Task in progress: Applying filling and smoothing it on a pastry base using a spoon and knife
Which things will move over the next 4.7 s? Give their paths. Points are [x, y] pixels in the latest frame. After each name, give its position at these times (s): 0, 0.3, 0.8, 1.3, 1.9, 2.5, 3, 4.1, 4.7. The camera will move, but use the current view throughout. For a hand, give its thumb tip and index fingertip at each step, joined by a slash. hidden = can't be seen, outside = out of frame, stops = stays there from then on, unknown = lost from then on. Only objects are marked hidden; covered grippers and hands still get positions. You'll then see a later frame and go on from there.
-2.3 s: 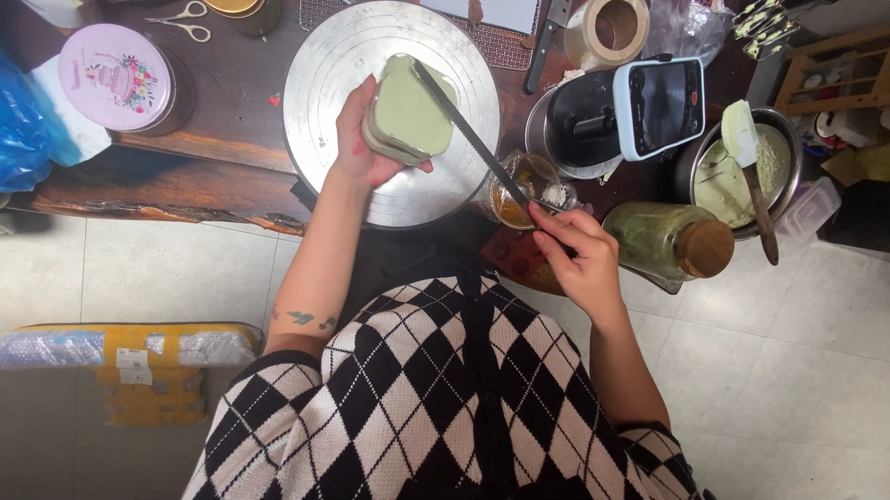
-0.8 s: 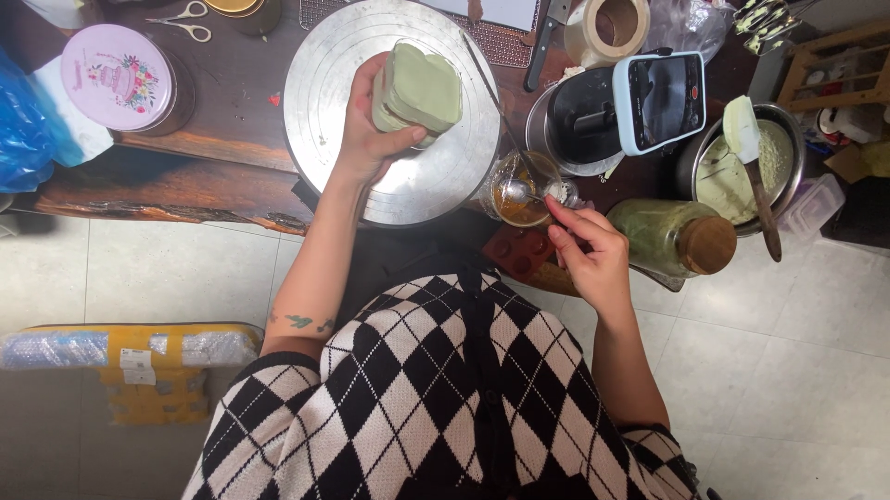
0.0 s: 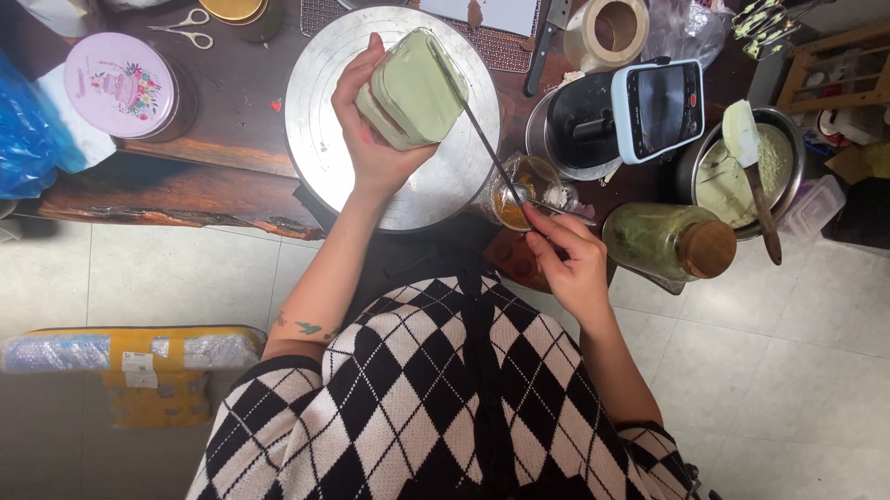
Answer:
square clear container of green cream cake: [414, 92] [419, 93] [419, 93] [415, 92] [412, 92] [415, 92] [414, 93] [412, 94] [417, 125]
long serrated knife with black handle: [495, 158] [491, 160] [478, 168] [467, 181] [491, 156] [473, 159] [467, 177] [505, 160] [496, 170]
left hand: [446, 128]/[373, 67] [446, 126]/[378, 74] [449, 129]/[377, 76] [449, 128]/[373, 75] [447, 129]/[368, 78] [449, 132]/[372, 77] [446, 128]/[370, 75] [424, 142]/[372, 59] [401, 167]/[396, 85]
right hand: [530, 234]/[530, 207] [526, 236]/[526, 209] [521, 247]/[520, 222] [524, 256]/[521, 231] [529, 235]/[529, 208] [523, 243]/[520, 218] [520, 254]/[517, 229] [547, 250]/[549, 227] [549, 243]/[547, 219]

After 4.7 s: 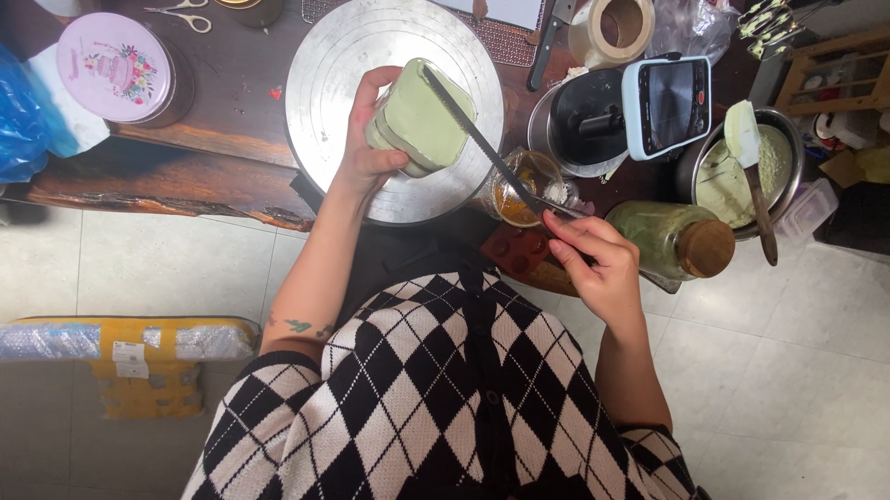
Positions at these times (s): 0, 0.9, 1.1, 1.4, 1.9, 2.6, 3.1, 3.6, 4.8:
square clear container of green cream cake: [421, 118] [425, 121] [425, 121] [425, 122] [425, 122] [424, 121] [412, 120] [416, 135] [417, 136]
long serrated knife with black handle: [501, 165] [487, 181] [498, 175] [506, 167] [495, 174] [484, 190] [501, 204] [493, 171] [486, 200]
left hand: [404, 160]/[401, 76] [405, 163]/[407, 81] [405, 163]/[408, 80] [405, 163]/[408, 79] [406, 163]/[410, 81] [403, 161]/[409, 81] [372, 129]/[416, 83] [364, 100]/[440, 107] [367, 97]/[438, 122]
right hand: [552, 241]/[551, 217] [546, 253]/[544, 227] [553, 251]/[551, 225] [557, 245]/[555, 220] [551, 248]/[547, 222] [548, 259]/[542, 233] [565, 265]/[559, 242] [554, 238]/[547, 219] [558, 252]/[547, 235]

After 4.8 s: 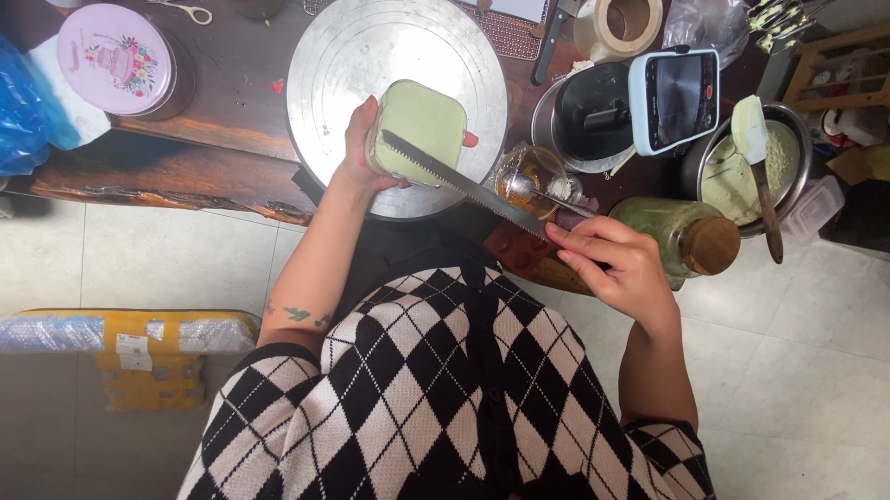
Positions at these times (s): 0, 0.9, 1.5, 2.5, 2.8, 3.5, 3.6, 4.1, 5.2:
square clear container of green cream cake: [417, 132] [412, 122] [404, 114] [409, 85] [404, 83] [395, 82] [393, 83] [391, 89] [373, 81]
long serrated knife with black handle: [487, 197] [506, 165] [498, 204] [535, 141] [486, 148] [496, 145] [500, 148] [514, 148] [525, 144]
left hand: [367, 93]/[438, 119] [357, 98]/[431, 95] [350, 94]/[437, 87] [430, 131]/[373, 48] [436, 125]/[360, 56] [428, 122]/[348, 62] [427, 122]/[345, 60] [412, 127]/[354, 45] [412, 116]/[331, 65]
right hand: [559, 250]/[548, 233] [566, 236]/[561, 216] [569, 252]/[562, 229] [578, 227]/[582, 202] [541, 226]/[542, 205] [546, 218]/[546, 198] [550, 219]/[551, 199] [570, 224]/[566, 203] [559, 238]/[556, 212]

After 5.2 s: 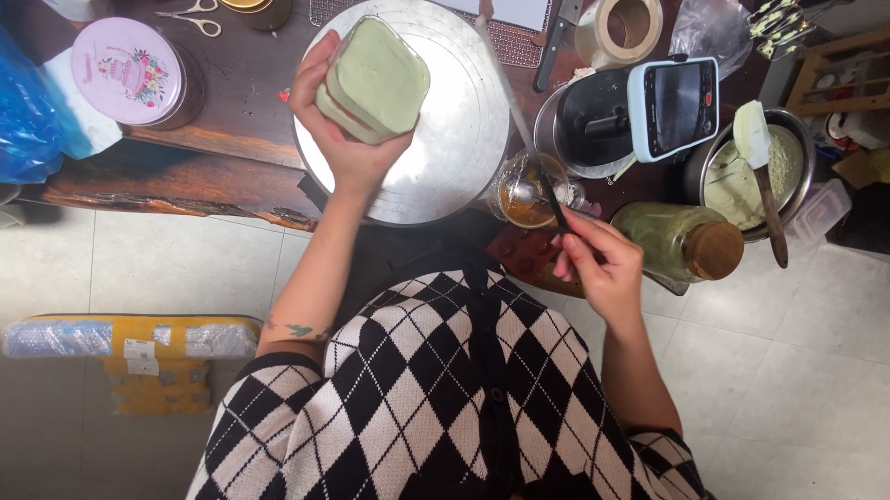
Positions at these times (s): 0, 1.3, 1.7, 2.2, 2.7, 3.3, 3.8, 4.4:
square clear container of green cream cake: [375, 81] [385, 122] [404, 141] [446, 130] [447, 133] [465, 88] stops
long serrated knife with black handle: [528, 143] [534, 56] [544, 42] [536, 162] [540, 187] [559, 158] [546, 163] [546, 160]
left hand: [414, 115]/[333, 65] [414, 146]/[354, 107] [413, 175]/[362, 111] [448, 170]/[439, 97] [438, 169]/[451, 90] [480, 124]/[429, 53] [489, 120]/[435, 53] [489, 121]/[433, 57]
right hand: [563, 237]/[560, 211] [518, 101]/[533, 79] [525, 83]/[546, 54] [539, 234]/[549, 211] [559, 242]/[564, 226] [559, 242]/[571, 220] [552, 241]/[559, 221] [552, 241]/[560, 220]

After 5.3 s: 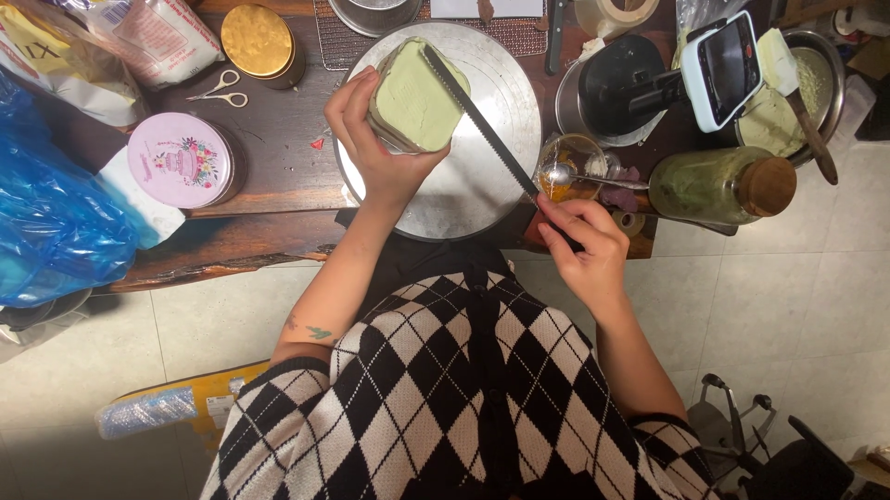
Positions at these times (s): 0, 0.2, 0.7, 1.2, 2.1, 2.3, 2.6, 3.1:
square clear container of green cream cake: [419, 96] [421, 97] [417, 93] [411, 91] [382, 139] [407, 148] [429, 165] [461, 214]
long serrated knife with black handle: [496, 144] [493, 142] [475, 177] [471, 183] [434, 133] [469, 141] stops
left hand: [447, 122]/[372, 77] [450, 122]/[375, 78] [443, 122]/[370, 74] [438, 120]/[361, 70] [421, 163]/[341, 115] [436, 172]/[366, 119] [452, 194]/[403, 140] [469, 246]/[445, 183]
right hand: [543, 222]/[542, 201] [539, 219]/[539, 197] [531, 233]/[530, 215] [528, 237]/[528, 221] [473, 191]/[467, 167] [535, 200]/[531, 187] [730, 249]/[743, 229] [750, 182]/[772, 168]

